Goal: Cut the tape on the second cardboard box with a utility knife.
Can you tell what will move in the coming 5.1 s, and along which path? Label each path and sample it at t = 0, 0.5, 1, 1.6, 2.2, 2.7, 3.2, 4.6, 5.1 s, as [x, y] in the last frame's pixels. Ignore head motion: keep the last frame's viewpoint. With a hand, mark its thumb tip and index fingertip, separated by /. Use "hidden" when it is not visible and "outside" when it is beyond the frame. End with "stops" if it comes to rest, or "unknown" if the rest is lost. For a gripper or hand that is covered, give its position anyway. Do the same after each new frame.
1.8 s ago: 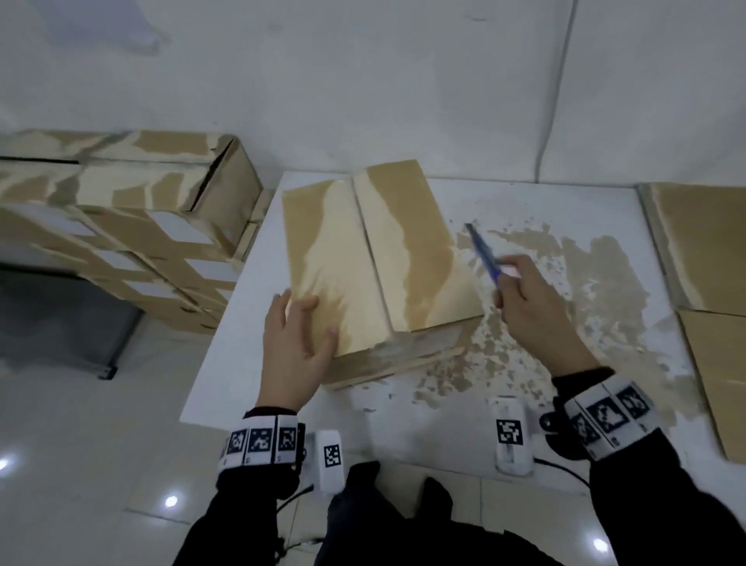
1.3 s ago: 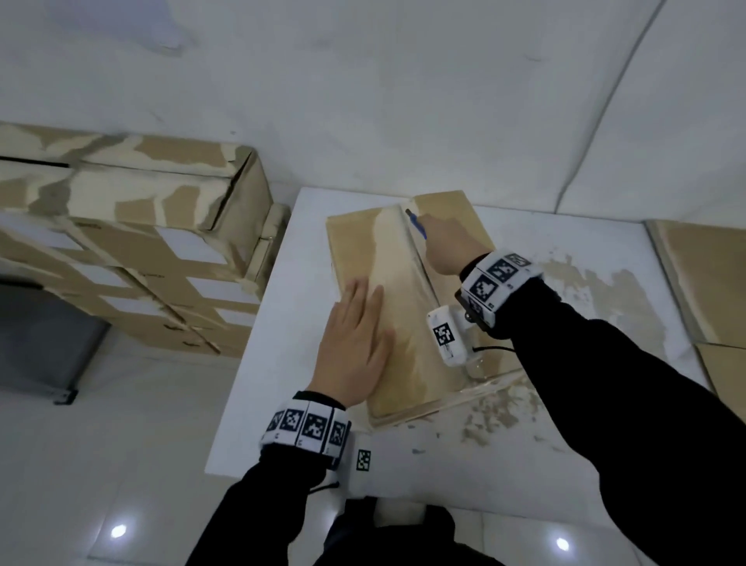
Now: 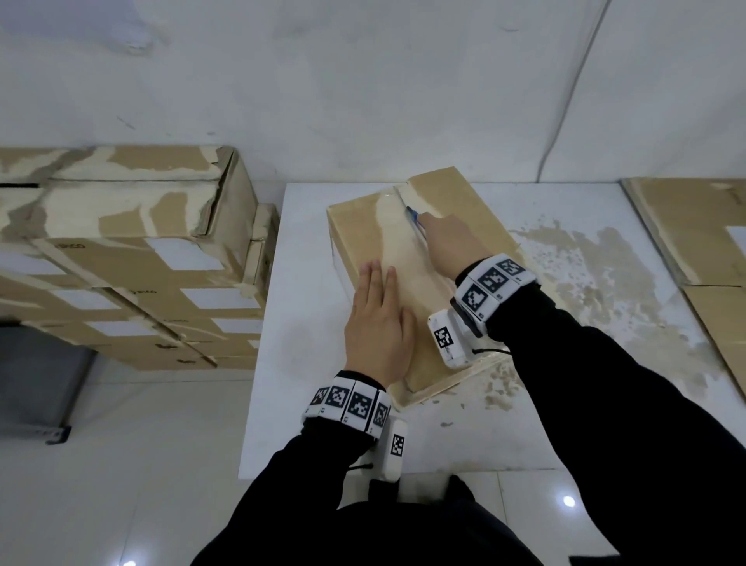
cardboard box with white label: [417, 280] [417, 280] [417, 280] [417, 280] [417, 280] [417, 280] [425, 268] [456, 273] [491, 314]
blue utility knife: [414, 218] [422, 232] [485, 321] [526, 367] [528, 373] [584, 358] [540, 365] [637, 332] [625, 326]
left hand: [405, 304]/[388, 268] [404, 301]/[388, 267] [402, 300]/[390, 264] [455, 346]/[474, 309] [428, 364]/[467, 312] [451, 352]/[470, 297] [479, 274]/[470, 291] [481, 295]/[467, 270] [524, 324]/[512, 291]
right hand: [434, 229]/[424, 216] [438, 231]/[429, 226] [518, 336]/[481, 303] [547, 380]/[520, 344] [544, 381]/[517, 351] [600, 375]/[580, 338] [552, 376]/[525, 347] [649, 342]/[626, 339] [621, 336]/[604, 348]

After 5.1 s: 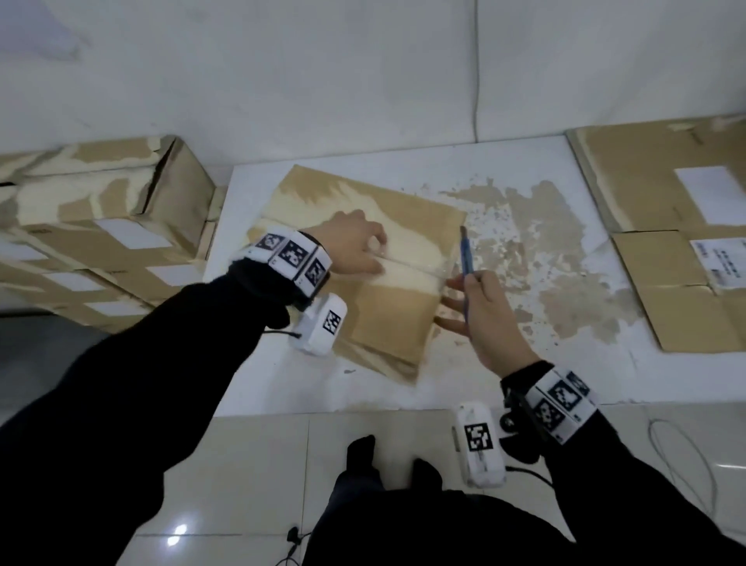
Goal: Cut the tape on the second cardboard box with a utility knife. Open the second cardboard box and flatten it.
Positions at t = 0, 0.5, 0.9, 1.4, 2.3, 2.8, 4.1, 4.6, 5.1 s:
cardboard box with white label: [361, 263] [339, 263] [346, 260] [346, 260] [344, 258] [333, 257] [355, 274] [333, 272] [312, 267]
blue utility knife: [466, 263] [444, 290] [465, 300] [476, 276] [455, 276] [460, 263] [511, 333] stops
left hand: [383, 269]/[384, 241] [392, 282]/[373, 270] [391, 273]/[371, 265] [390, 260]/[367, 257] [386, 247]/[369, 247] [376, 242]/[358, 241] [307, 303]/[308, 281] [334, 368]/[334, 322] [332, 368]/[319, 303]
right hand: [462, 272]/[450, 285] [467, 287]/[450, 285] [482, 288]/[464, 292] [491, 278]/[478, 273] [487, 314]/[472, 292] [474, 272]/[458, 262] [417, 292]/[411, 287] [413, 176]/[429, 177] [330, 208]/[369, 220]

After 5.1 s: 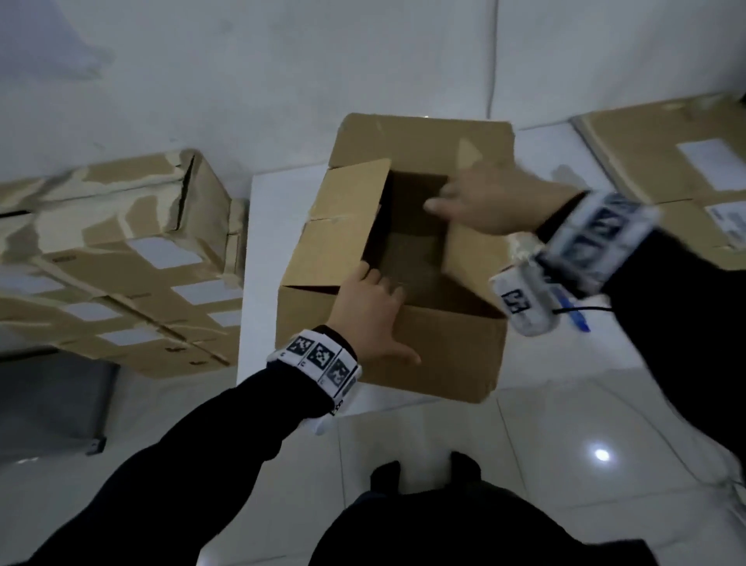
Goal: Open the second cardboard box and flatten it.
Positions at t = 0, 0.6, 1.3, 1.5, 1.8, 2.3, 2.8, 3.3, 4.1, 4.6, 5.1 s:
cardboard box with white label: [402, 257] [400, 264] [381, 224] [392, 227] [389, 231] [402, 240] [387, 236] [395, 252] [396, 258] [380, 239] [382, 256]
left hand: [425, 355]/[393, 295] [307, 268]/[289, 245] [477, 188]/[461, 115] [489, 200]/[476, 142] [442, 222]/[441, 162] [372, 176]/[379, 173] [486, 229]/[452, 206] [482, 249]/[423, 198] [478, 280]/[428, 217] [441, 216]/[407, 180] [427, 254]/[412, 220]
right hand: [424, 196]/[447, 207] [499, 269]/[505, 282] [434, 325]/[475, 302] [505, 293]/[508, 295] [569, 219]/[513, 238] [472, 176]/[460, 164] [483, 184]/[461, 166] [577, 277]/[546, 294] [484, 166]/[472, 164] [501, 207]/[485, 214] [488, 295]/[488, 271]

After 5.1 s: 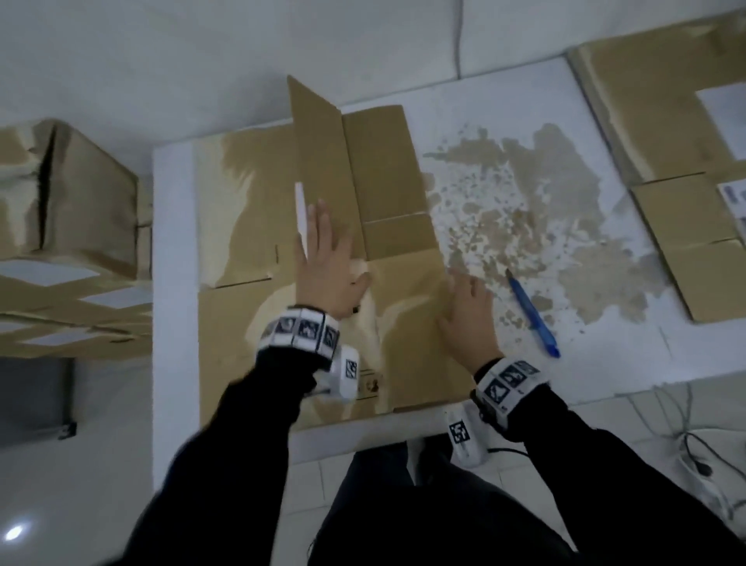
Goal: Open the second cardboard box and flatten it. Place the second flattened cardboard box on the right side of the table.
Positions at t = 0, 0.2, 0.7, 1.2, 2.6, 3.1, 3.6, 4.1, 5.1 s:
cardboard box with white label: [321, 263] [324, 269] [327, 266] [322, 259] [737, 188] outside outside outside hidden
left hand: [369, 270]/[351, 223] [340, 299]/[320, 261] [271, 269]/[250, 238] [314, 218]/[297, 186] [571, 154]/[531, 158] [653, 156]/[624, 133] [682, 192]/[641, 139] [655, 231]/[618, 207] outside
right hand: [445, 314]/[448, 281] [347, 313]/[344, 293] [357, 250]/[375, 224] [322, 213]/[332, 182] outside outside outside outside [415, 480]/[413, 489]

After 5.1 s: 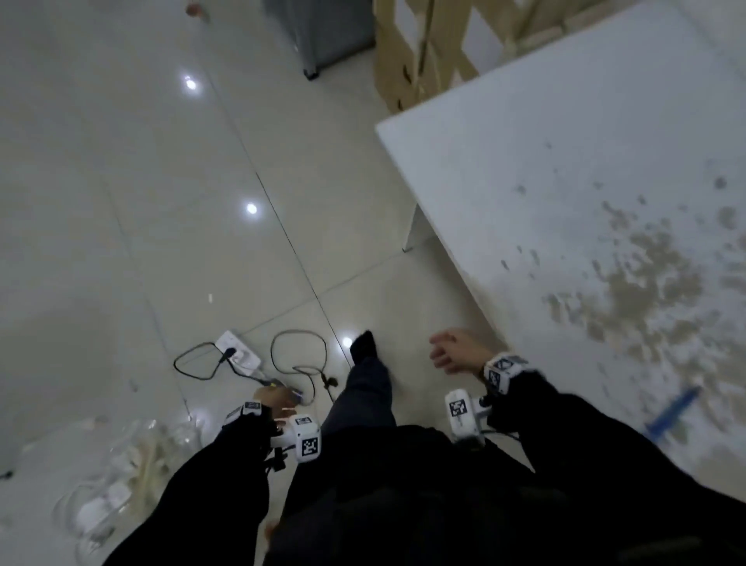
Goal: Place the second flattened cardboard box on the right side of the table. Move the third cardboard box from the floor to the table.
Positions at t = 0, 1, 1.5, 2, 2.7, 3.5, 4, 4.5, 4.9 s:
cardboard box with torn patches: outside outside outside outside outside outside outside [630, 166] [674, 186]
left hand: [293, 393]/[296, 404] [273, 52]/[276, 64] outside outside outside outside outside [663, 36]/[636, 36] [696, 58]/[685, 50]
right hand: [439, 343]/[430, 343] [366, 27]/[361, 31] [516, 10]/[515, 12] outside outside outside outside [708, 195]/[688, 208] outside/[732, 256]

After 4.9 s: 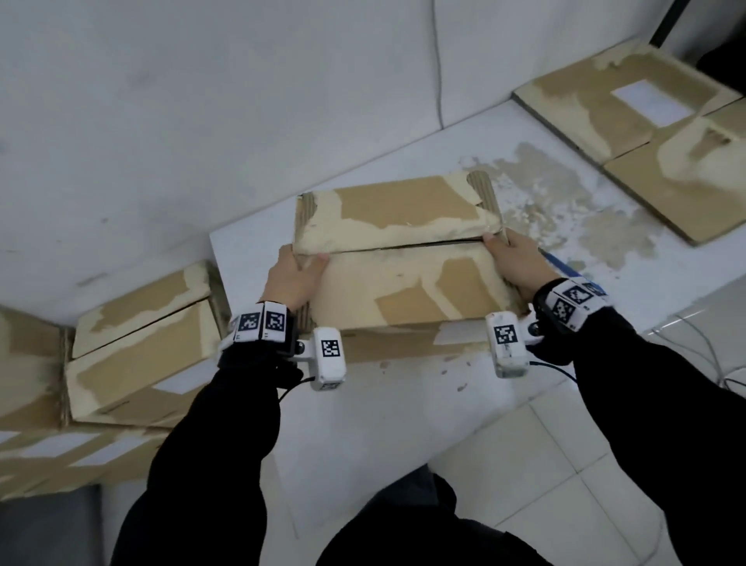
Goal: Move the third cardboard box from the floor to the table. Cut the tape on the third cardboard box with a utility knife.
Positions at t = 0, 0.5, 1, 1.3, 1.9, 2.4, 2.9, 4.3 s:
blue utility knife: [565, 270] [565, 270] [565, 270] [565, 269] [564, 267] [374, 209] [308, 214] [428, 284]
cardboard box with torn patches: [402, 259] [400, 227] [441, 193] [438, 193] [374, 270] [363, 274] stops
left hand: [324, 251]/[302, 249] [493, 249]/[450, 215] [520, 239]/[477, 201] [475, 238]/[420, 230] [380, 327]/[358, 310] [340, 306]/[315, 297] [346, 290]/[310, 261] [343, 294]/[313, 261]
right hand: [484, 229]/[475, 241] [543, 203]/[546, 206] [586, 178]/[566, 166] [534, 204]/[542, 145] [563, 287]/[580, 277] [393, 206]/[369, 199] [324, 206]/[327, 211] [470, 278]/[443, 276]

